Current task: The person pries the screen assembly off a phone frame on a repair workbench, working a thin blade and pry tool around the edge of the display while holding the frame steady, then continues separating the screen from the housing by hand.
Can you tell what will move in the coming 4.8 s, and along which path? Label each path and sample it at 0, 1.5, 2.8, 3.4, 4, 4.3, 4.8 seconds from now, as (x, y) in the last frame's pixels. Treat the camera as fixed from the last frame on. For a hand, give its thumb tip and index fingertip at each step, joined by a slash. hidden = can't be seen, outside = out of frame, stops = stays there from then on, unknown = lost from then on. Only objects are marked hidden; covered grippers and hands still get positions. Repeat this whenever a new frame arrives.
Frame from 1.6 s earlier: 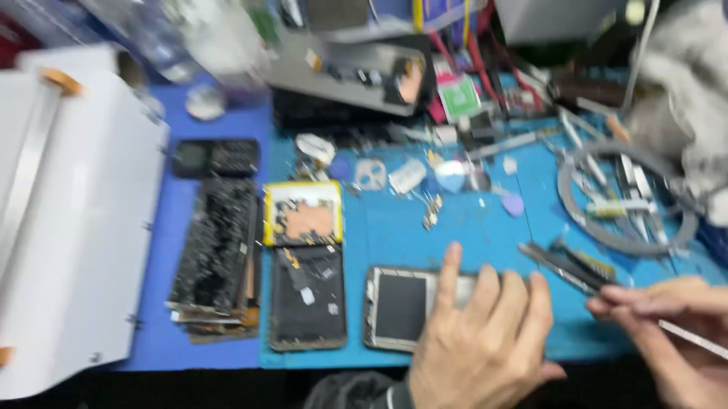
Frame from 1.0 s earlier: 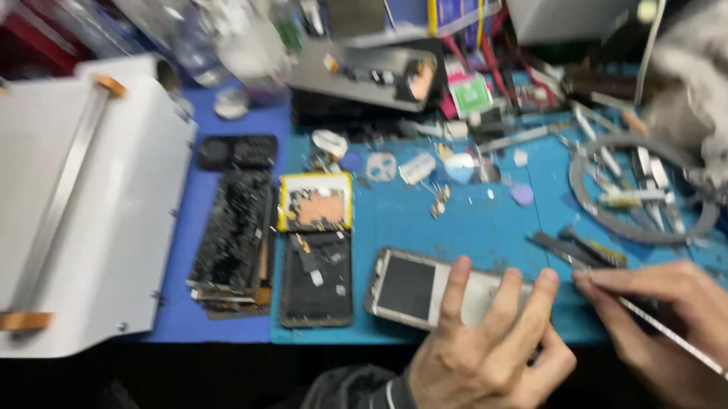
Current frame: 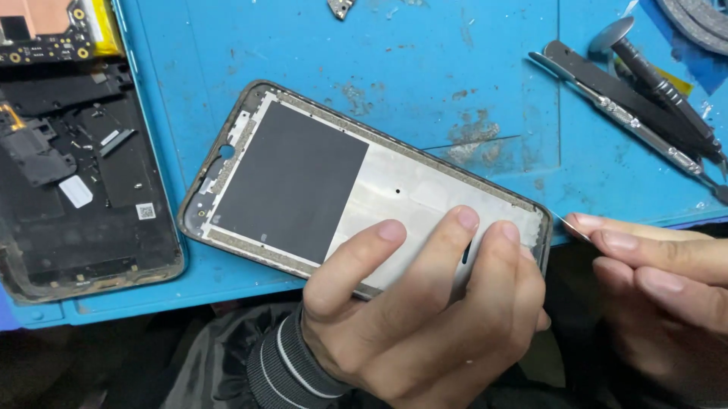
phone midframe with silver plate and black pad: (370, 204) (383, 223) (386, 227) (384, 226) (388, 224) (385, 225) (384, 231)
thin metal scalpel knife: (626, 267) (629, 272) hidden (607, 256) (602, 252) (596, 251) (572, 244)
left hand: (537, 275)/(530, 263) (523, 274)/(537, 280) (521, 270)/(536, 281) (514, 268)/(535, 283) (517, 265)/(536, 281) (518, 276)/(532, 283) (517, 276)/(534, 290)
right hand: (606, 283)/(663, 278) (636, 299)/(668, 276) unknown

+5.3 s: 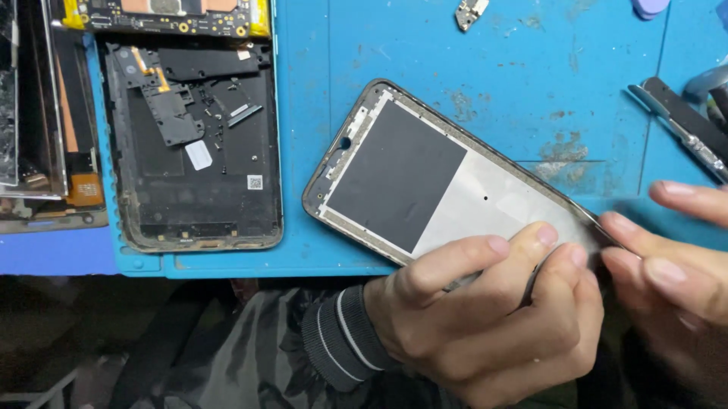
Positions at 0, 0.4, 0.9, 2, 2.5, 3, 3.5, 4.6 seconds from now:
phone midframe with silver plate and black pad: (461, 207) (460, 207) (465, 211) (458, 217) (454, 205) (438, 213) stops
thin metal scalpel knife: (629, 250) (605, 234) (623, 244) (598, 225) (620, 233) (590, 218) (585, 209) (578, 194)
left hand: (584, 263)/(593, 280) (590, 284)/(587, 297) (577, 267)/(575, 294) (567, 288)/(565, 301) (536, 287)/(544, 292) (485, 277)/(478, 274) (473, 278)/(468, 278) (474, 275)/(461, 289)
right hand: (611, 265)/(658, 269) (583, 237)/(628, 248) (600, 262)/(646, 262) (606, 249)/(611, 235) (620, 259)/(627, 246) (587, 229)/(593, 210) (573, 217)/(570, 189) (583, 201)/(575, 191)

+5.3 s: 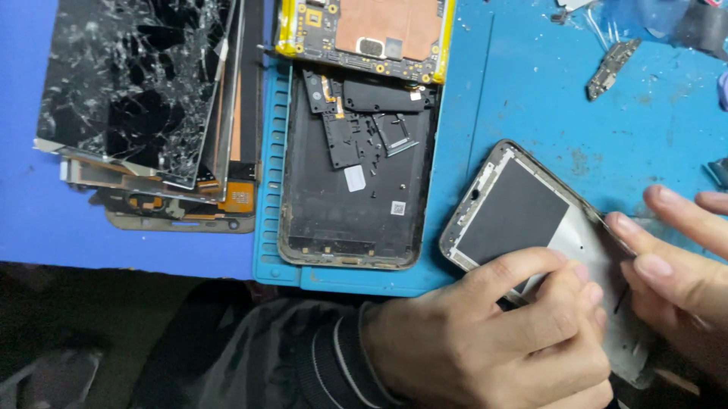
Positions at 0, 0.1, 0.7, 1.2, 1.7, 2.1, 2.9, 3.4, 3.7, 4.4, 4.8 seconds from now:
thin metal scalpel knife: (640, 264) (619, 243) (601, 221) (630, 243) (626, 239) (611, 220) (600, 217) (612, 224) (587, 212) (597, 207) (617, 230)
left hand: (599, 323)/(580, 340) (601, 313)/(581, 336) (601, 348)/(579, 347) (602, 315)/(575, 338) (601, 334)/(576, 341) (600, 345)/(575, 346) (594, 342)/(573, 347) (601, 344)/(572, 348) (596, 338)/(571, 341) stops
right hand: (631, 256)/(646, 262) (622, 256)/(636, 256) (599, 244)/(607, 228) (619, 252)/(641, 253) (615, 258)/(640, 234) (617, 240)/(615, 215) (614, 247)/(587, 199) (614, 242)/(601, 212) (594, 237)/(600, 200) (603, 221)/(604, 202) (596, 225)/(613, 221)

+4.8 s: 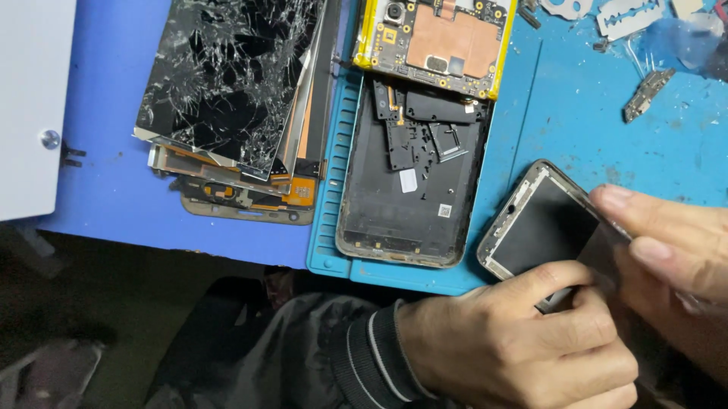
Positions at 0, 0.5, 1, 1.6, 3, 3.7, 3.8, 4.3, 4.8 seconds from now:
thin metal scalpel knife: (640, 250) (606, 234) (605, 230) (604, 233) (603, 238) (598, 238) (597, 236) (599, 230) (600, 229)
left hand: (625, 348)/(597, 351) (626, 347)/(602, 350) (625, 345)/(601, 350) (618, 334)/(602, 346) (623, 338)/(605, 347) (630, 341)/(606, 347) (627, 342)/(607, 347) (622, 340)/(600, 348) (628, 338)/(605, 348)
right hand: (618, 244)/(641, 241) (581, 279)/(597, 240) (595, 238)/(606, 221) (608, 238)/(587, 204) (600, 255)/(595, 224) (597, 261)/(588, 237) (599, 255)/(589, 223) (607, 227)/(578, 201) (583, 263)/(594, 233)

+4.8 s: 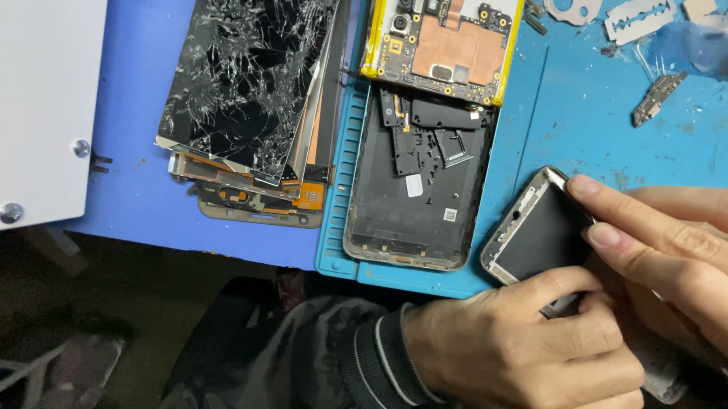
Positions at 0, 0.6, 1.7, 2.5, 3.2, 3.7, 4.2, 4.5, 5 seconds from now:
phone midframe with silver plate and black pad: (585, 279) (580, 281) (638, 338) (658, 378) (644, 368) (646, 369) (651, 373) (654, 374) (647, 371)
thin metal scalpel knife: (606, 233) (603, 228) hidden (659, 350) (647, 328) (644, 326) (649, 327) (649, 325) (639, 320)
left hand: (631, 345)/(608, 355) (629, 349)/(597, 360) (670, 385)/(687, 406) outside (670, 402)/outside (671, 396)/outside (672, 401)/outside (674, 400)/outside (676, 394)/outside
right hand: (590, 267)/(599, 237) (602, 248)/(605, 225) (717, 263)/(713, 236) (641, 403)/(659, 353) (625, 374)/(629, 352) (642, 359)/(635, 329) (642, 355)/(633, 340) (644, 351)/(635, 345) (638, 364)/(628, 339)

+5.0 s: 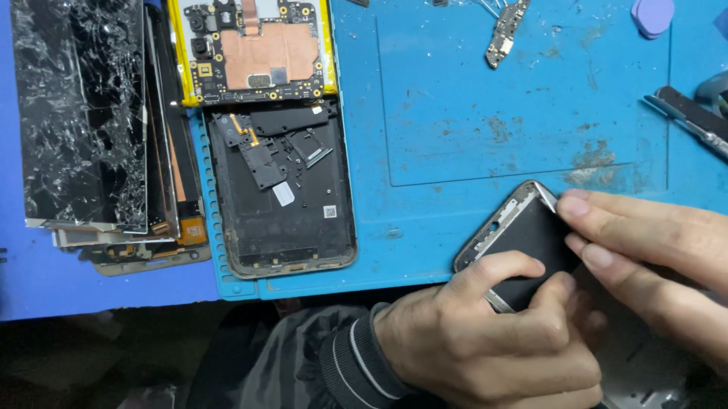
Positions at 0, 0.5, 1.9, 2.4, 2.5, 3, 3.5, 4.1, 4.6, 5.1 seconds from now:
phone midframe with silver plate and black pad: (570, 299) (574, 300) (495, 319) (502, 312) (501, 311) (501, 307) (486, 310) stops
thin metal scalpel knife: (589, 245) (593, 246) (633, 233) (623, 246) (605, 252) (588, 254) (599, 251) (572, 255) (561, 257) (557, 259)
left hand: (598, 315)/(581, 337) (600, 317)/(580, 347) (512, 315)/(531, 297) (514, 296)/(537, 286) (510, 291)/(535, 288) (504, 291)/(532, 284) (489, 301)/(515, 287) (489, 309)/(512, 297) stops
right hand: (601, 290)/(579, 268) (602, 287)/(582, 273) (633, 253)/(633, 232) (620, 264)/(619, 239) (629, 264)/(590, 222) (599, 284)/(580, 234) (619, 262)/(581, 223) (592, 268)/(575, 246) (568, 277)/(576, 291) (557, 279)/(574, 302)

